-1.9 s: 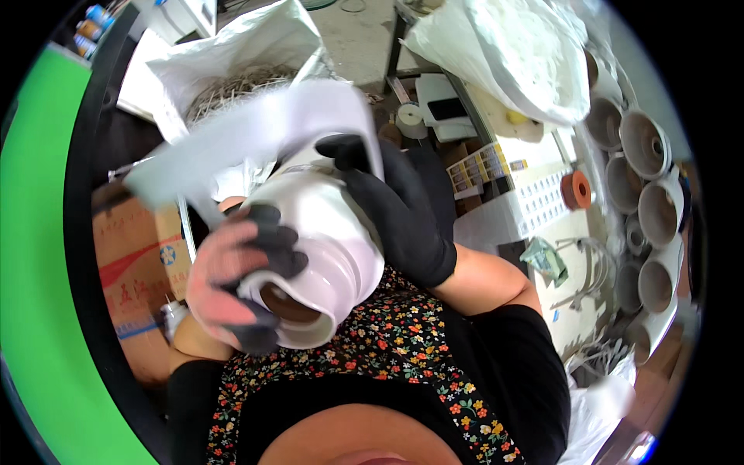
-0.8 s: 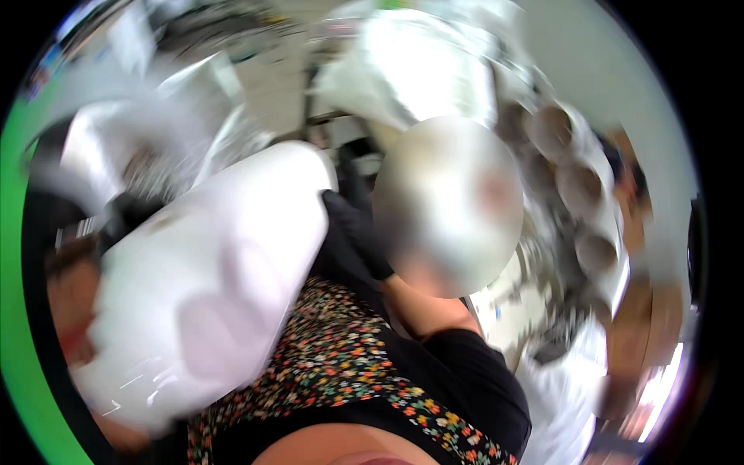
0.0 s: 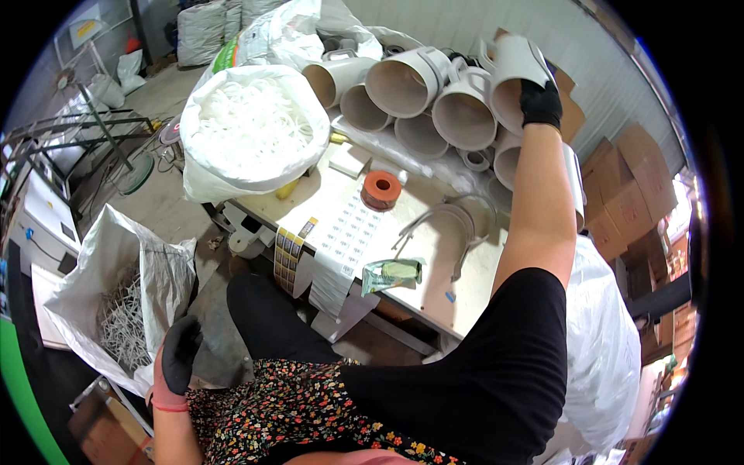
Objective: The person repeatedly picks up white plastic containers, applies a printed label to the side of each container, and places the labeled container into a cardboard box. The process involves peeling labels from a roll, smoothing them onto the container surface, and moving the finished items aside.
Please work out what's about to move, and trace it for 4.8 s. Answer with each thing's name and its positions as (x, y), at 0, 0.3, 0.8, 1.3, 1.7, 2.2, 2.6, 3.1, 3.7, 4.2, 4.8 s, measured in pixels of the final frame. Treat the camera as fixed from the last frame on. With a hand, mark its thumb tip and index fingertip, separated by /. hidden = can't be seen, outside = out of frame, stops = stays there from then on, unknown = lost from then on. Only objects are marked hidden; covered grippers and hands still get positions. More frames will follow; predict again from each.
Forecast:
white plastic thermos jug: (520, 79) (522, 93) (511, 94) stops
white plastic thermos jug: outside outside outside outside outside hidden (147, 372) (173, 368) (97, 359) (136, 308) (75, 347)
left hand: (177, 333)/(188, 320) (164, 356)/(170, 337) (172, 361)/(178, 345) (174, 453)/(169, 456) outside (139, 462)/(137, 461) (165, 443)/(150, 427) (166, 430)/(155, 412) (151, 365)/(111, 349) (143, 317)/(138, 319) (100, 365)/(67, 358)
right hand: (545, 71)/(538, 63) (513, 87)/(529, 82) (493, 113)/(505, 99) (323, 176)/(317, 149) (266, 217)/(258, 198) (215, 293)/(196, 278) (234, 281)/(230, 263) (257, 267)/(242, 271) (181, 389)/(157, 377) (250, 190)/(244, 181) (264, 98)/(271, 93)

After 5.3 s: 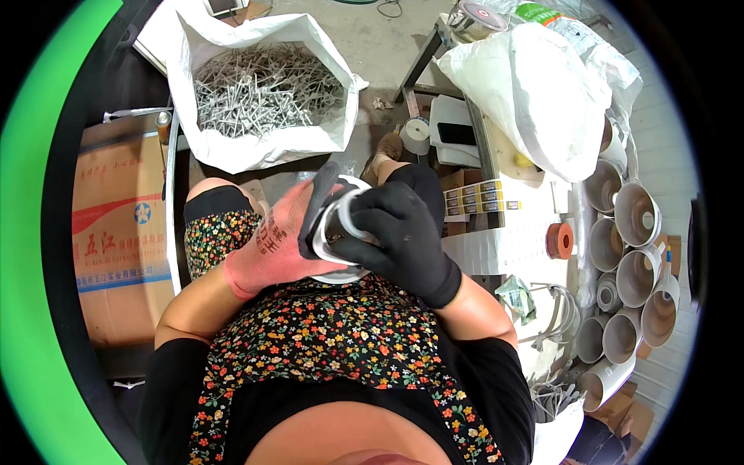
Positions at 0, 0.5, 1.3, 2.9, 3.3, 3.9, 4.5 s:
white plastic thermos jug: (343, 230) (345, 235) (410, 253) (327, 177) (380, 180) (407, 177) (378, 184)
white sealing ring: (358, 215) (373, 254) hidden hidden hidden hidden hidden
left hand: (345, 261)/(347, 168) (361, 289)/(380, 218) (375, 317)/(425, 274) (275, 48)/(290, 46) (341, 38)/(356, 35) (288, 68)/(301, 66) (336, 69)/(337, 67)
right hand: (346, 241)/(359, 221) (381, 290)/(368, 270) (379, 311)/(375, 302) (505, 263)/(507, 266) (490, 168)/(500, 119) (462, 146)/(443, 123) (488, 187)/(498, 180)

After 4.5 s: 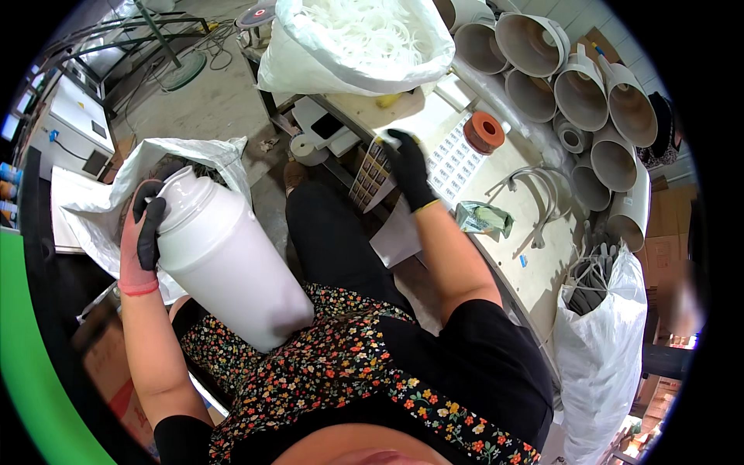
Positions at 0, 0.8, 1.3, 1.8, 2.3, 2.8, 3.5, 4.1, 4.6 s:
white plastic thermos jug: (230, 262) (222, 273) (218, 287) (213, 295) (199, 242) (205, 252) (181, 271) (229, 328) (197, 349)
gray curved carry handle: hidden hidden hidden hidden hidden (539, 175) (563, 131) (159, 108) (165, 380)
left hand: (160, 198)/(167, 189) (147, 202)/(149, 184) (149, 203)/(148, 183) (186, 278)/(156, 197) (60, 242)/(65, 200) (148, 277)/(113, 228) (177, 289)/(134, 249) (246, 382)/(181, 345) (205, 413)/(164, 336)
right hand: (375, 151)/(380, 137) (354, 169)/(351, 162) (229, 246)/(225, 240) (226, 248)/(228, 237) (256, 245)/(257, 200) (539, 211)/(545, 218) (564, 169)/(566, 170) (248, 190)/(226, 198) (223, 282)/(190, 234)

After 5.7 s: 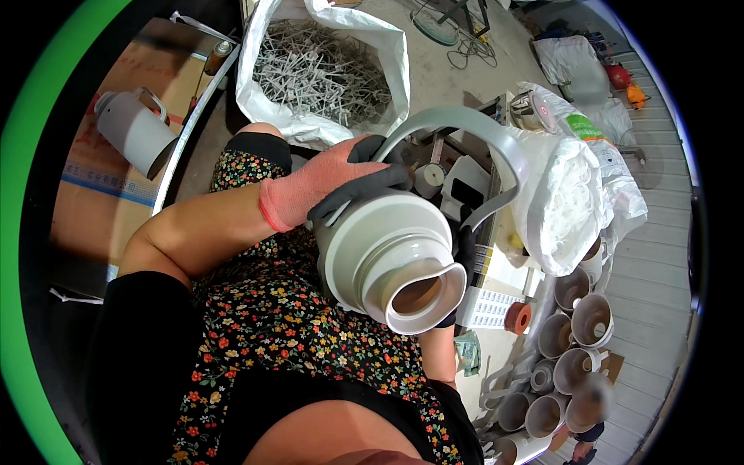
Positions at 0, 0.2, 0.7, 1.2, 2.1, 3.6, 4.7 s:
white plastic thermos jug: (389, 256) (383, 265) (391, 212) (636, 344) hidden (608, 267) (608, 267)
white plastic thermos jug: (136, 131) (136, 131) hidden hidden (139, 133) (420, 209) (443, 134)
gray curved carry handle: (465, 119) (487, 121) (445, 234) (643, 363) hidden hidden hidden
left hand: (390, 172)/(403, 169) (381, 168)/(394, 155) (395, 175)/(403, 178) (313, 90)/(329, 81) (159, 177)/(159, 172) (279, 190)/(283, 134) (387, 153)/(393, 68)
right hand: (456, 228)/(443, 207) (461, 231)/(447, 210) (497, 276)/(483, 249) (638, 357)/(640, 351) (579, 229)/(583, 220) (476, 242)/(464, 235) (563, 221)/(569, 219)

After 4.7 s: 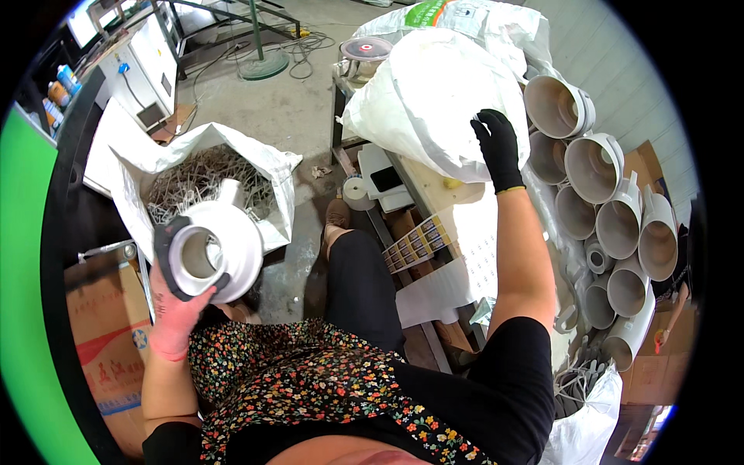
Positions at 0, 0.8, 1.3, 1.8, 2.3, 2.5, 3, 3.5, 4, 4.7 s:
white plastic thermos jug: (219, 250) (274, 333) (280, 331) (299, 324) (284, 314) (275, 305) (237, 264) (256, 280) (261, 259) (274, 278)
white sealing ring: hidden (296, 281) (317, 338) hidden hidden hidden hidden hidden hidden hidden
small white label: hidden hidden hidden hidden hidden hidden hidden (288, 223) (213, 156) hidden
left hand: (225, 282)/(173, 221) (287, 362)/(261, 300) (322, 371)/(321, 308) (330, 385)/(354, 337) (251, 271)/(255, 256) (234, 253)/(237, 237) (172, 171)/(184, 166) (189, 180)/(201, 168) (178, 190)/(180, 169) (235, 189)/(241, 185)
right hand: (473, 122)/(476, 114) (303, 316)/(300, 303) (332, 364)/(312, 352) (338, 377)/(331, 373) (392, 336)/(393, 323) (458, 264)/(473, 255) (468, 261)/(471, 262) (300, 220)/(296, 213) (314, 220)/(310, 206) (424, 222)/(436, 214)

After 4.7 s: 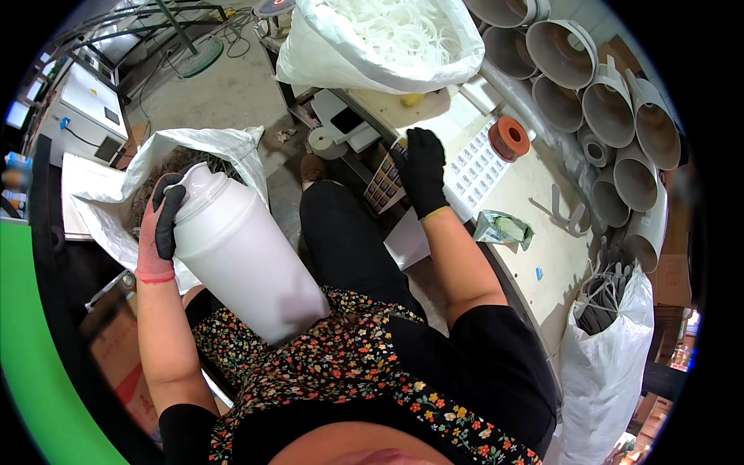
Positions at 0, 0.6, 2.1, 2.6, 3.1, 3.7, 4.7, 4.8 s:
white plastic thermos jug: (246, 256) (247, 263) (223, 288) (228, 247) (259, 239) (225, 258) (223, 346) (221, 347)
gray curved carry handle: (572, 221) (572, 221) (572, 221) (572, 221) (575, 217) (631, 109) outside outside
left hand: (178, 187)/(186, 181) (169, 182)/(183, 175) (202, 273)/(163, 195) (91, 199)/(95, 172) (153, 173)/(167, 150) (114, 280)/(103, 238) (181, 378)/(162, 358) (173, 370)/(147, 350)
right hand: (390, 150)/(401, 138) (407, 141)/(412, 138) (251, 243)/(256, 229) (290, 210)/(282, 199) (544, 207)/(547, 199) (548, 154)/(550, 141) (210, 282)/(201, 237) (209, 288)/(198, 240)

